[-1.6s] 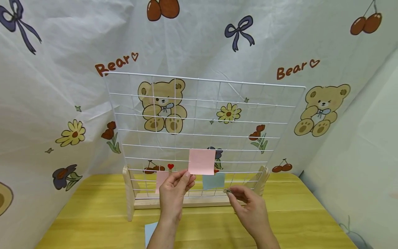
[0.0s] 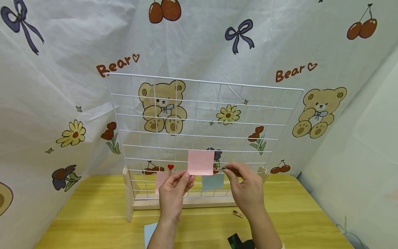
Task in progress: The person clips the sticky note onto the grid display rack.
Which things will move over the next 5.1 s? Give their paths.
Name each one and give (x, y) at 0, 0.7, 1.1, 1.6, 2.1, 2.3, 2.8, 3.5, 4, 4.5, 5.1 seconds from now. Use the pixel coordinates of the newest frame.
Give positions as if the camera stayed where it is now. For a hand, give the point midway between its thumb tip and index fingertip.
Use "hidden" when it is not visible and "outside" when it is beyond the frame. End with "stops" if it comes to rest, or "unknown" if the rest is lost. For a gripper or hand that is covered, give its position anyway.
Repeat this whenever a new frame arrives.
green heart clothespin: (221, 168) (207, 151) (203, 150) stops
left hand: (191, 174) (190, 173) (190, 173) (190, 173) (191, 173) (190, 174) (188, 173) (189, 174) (191, 175) (192, 176) (198, 178)
right hand: (228, 170) (210, 152) (206, 150) (204, 147) (205, 145) (206, 144) (209, 146) (215, 163) (215, 193) (218, 199) (236, 198)

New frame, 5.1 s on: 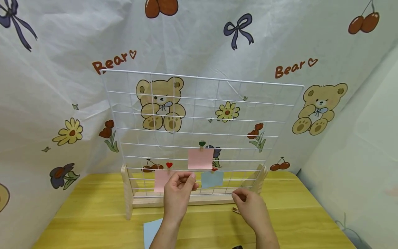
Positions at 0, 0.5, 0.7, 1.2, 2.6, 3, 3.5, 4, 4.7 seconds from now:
left hand: (197, 176) (204, 179) (210, 183) (216, 201) (152, 235) stops
right hand: (235, 196) (245, 203) (245, 206) (242, 209) (237, 207) (239, 206) (238, 206) (237, 207) (234, 214)

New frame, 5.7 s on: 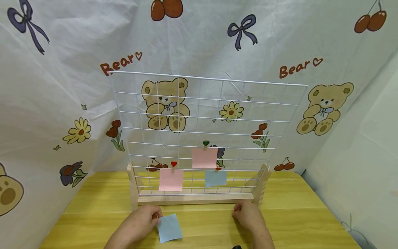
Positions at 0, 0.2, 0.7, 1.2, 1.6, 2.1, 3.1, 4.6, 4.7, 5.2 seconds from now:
light blue sticky note: (169, 228) (171, 227) (170, 224) (172, 220) (174, 210) (171, 197) (167, 194) (168, 180) (168, 180) (169, 174)
red heart clothespin: hidden hidden hidden hidden hidden hidden hidden (215, 205) (214, 204) (206, 187)
left hand: (162, 223) (163, 223) (166, 218) (168, 216) (168, 209) (164, 195) (159, 189) (159, 177) (159, 175) (159, 167)
right hand: (236, 215) (236, 214) (235, 213) (234, 213) (234, 213) (233, 213) (232, 213) (216, 205) (214, 203) (208, 188)

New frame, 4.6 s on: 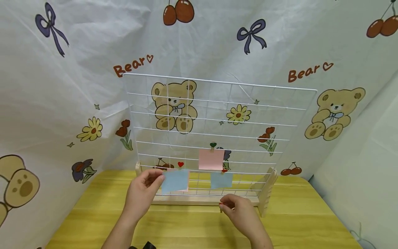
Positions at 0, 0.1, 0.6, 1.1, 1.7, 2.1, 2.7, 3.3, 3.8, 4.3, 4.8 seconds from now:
light blue sticky note: (175, 180) (175, 179) (177, 173) (176, 166) (177, 153) (178, 148) (176, 146) stops
red heart clothespin: (221, 207) (219, 206) (212, 188) (205, 168) (195, 146) (187, 137) (179, 132) stops
left hand: (167, 176) (166, 174) (167, 167) (162, 158) (164, 145) (164, 142) (163, 137) (164, 138) (165, 138) (164, 142) (163, 159)
right hand: (221, 206) (220, 205) (214, 189) (207, 169) (198, 145) (190, 136) (181, 129) (180, 130) (181, 130) (188, 132) (198, 155)

